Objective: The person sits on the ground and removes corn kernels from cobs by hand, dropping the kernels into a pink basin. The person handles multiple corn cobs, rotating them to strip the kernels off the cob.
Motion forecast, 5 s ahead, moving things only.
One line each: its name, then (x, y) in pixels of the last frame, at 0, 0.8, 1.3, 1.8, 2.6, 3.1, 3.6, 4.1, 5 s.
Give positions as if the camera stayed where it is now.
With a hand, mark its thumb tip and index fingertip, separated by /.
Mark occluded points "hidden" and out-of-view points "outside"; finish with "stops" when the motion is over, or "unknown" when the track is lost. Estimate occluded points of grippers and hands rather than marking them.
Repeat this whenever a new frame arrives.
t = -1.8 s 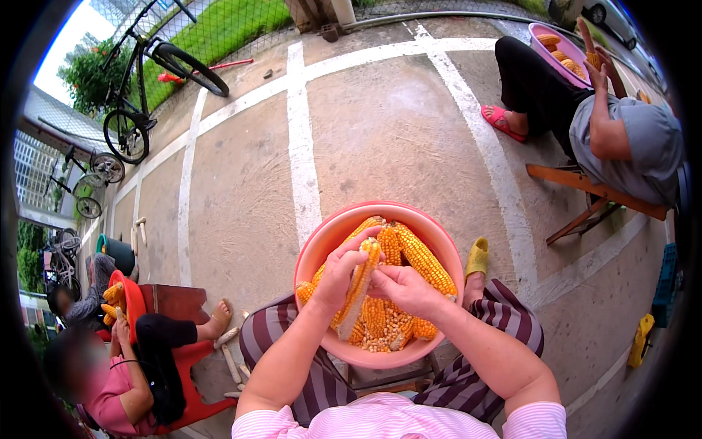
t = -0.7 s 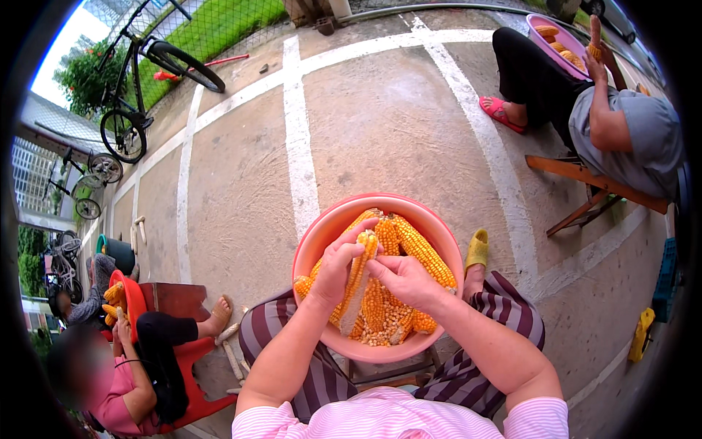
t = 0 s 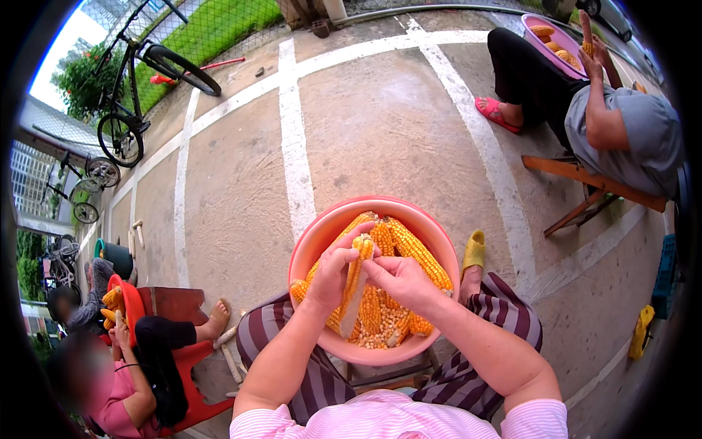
partly shelled corn cob: (353, 285) (353, 286) (352, 286) (353, 286) (391, 277) (363, 263) (410, 224) (417, 221) (413, 230)
left hand: (355, 252)/(372, 225) (352, 255)/(372, 229) (352, 258)/(372, 229) (351, 249)/(370, 226) (356, 262)/(364, 242) (326, 256)/(327, 245) (372, 251)/(377, 242) (395, 266)/(395, 258) (395, 275)/(396, 273)
right hand: (366, 264)/(357, 272) (365, 267)/(354, 270) (364, 265)/(354, 274) (364, 264)/(357, 275) (365, 282)/(374, 279) (373, 254)/(375, 251) (413, 205)/(392, 213) (412, 203)/(399, 217) (407, 216)/(400, 227)

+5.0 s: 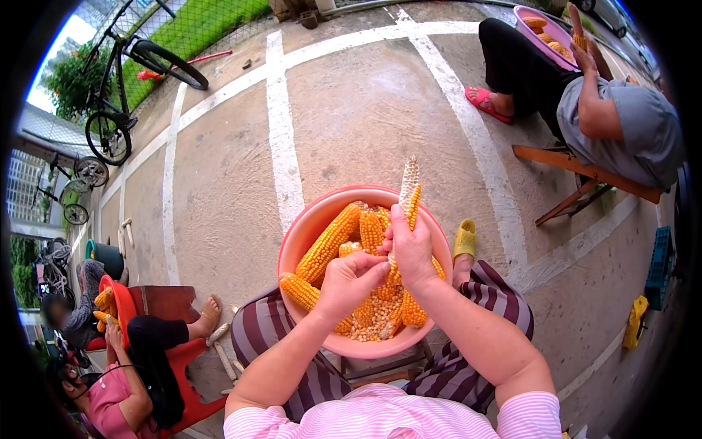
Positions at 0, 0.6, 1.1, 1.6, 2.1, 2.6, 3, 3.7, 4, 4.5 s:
partly shelled corn cob: (404, 219) (396, 223) (394, 226) (398, 223) (397, 227) (397, 233) (399, 217) (332, 249) (331, 262) (341, 262)
left hand: (387, 267)/(387, 264) (373, 258)/(376, 261) (372, 273)/(371, 260) (380, 269)/(376, 260) (381, 270)/(379, 266) (379, 269)/(377, 271) (375, 260)/(366, 238) (286, 215)/(303, 197) (317, 219)/(332, 206) (335, 225)/(345, 208)
right hand: (397, 205)/(391, 216) (392, 206)/(382, 220) (392, 204)/(380, 218) (393, 207)/(384, 219) (394, 210)/(385, 223) (393, 216)/(385, 229) (407, 200)/(385, 210) (355, 237)/(357, 232) (343, 241)/(345, 233) (350, 238)/(352, 232)

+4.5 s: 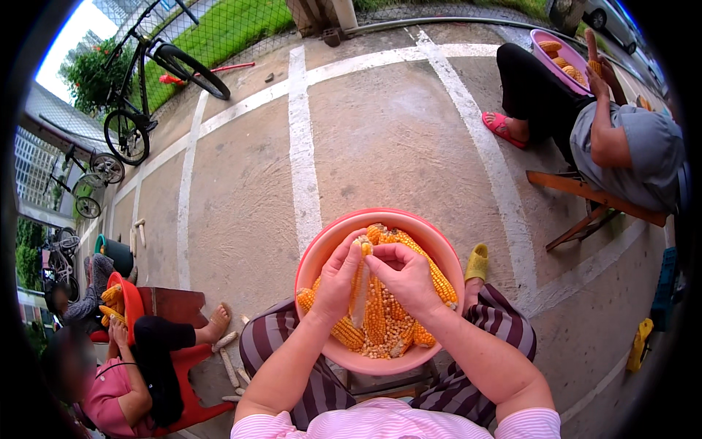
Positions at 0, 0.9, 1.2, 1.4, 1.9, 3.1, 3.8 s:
left hand: (356, 245)/(365, 230) (368, 256)/(374, 241) (350, 247)/(367, 238) (352, 249)/(367, 239) (356, 252)/(369, 241) stops
right hand: (369, 259)/(371, 253) (379, 266)/(379, 265) (371, 264)/(373, 256) (371, 260)/(371, 254) (370, 266)/(370, 259) stops

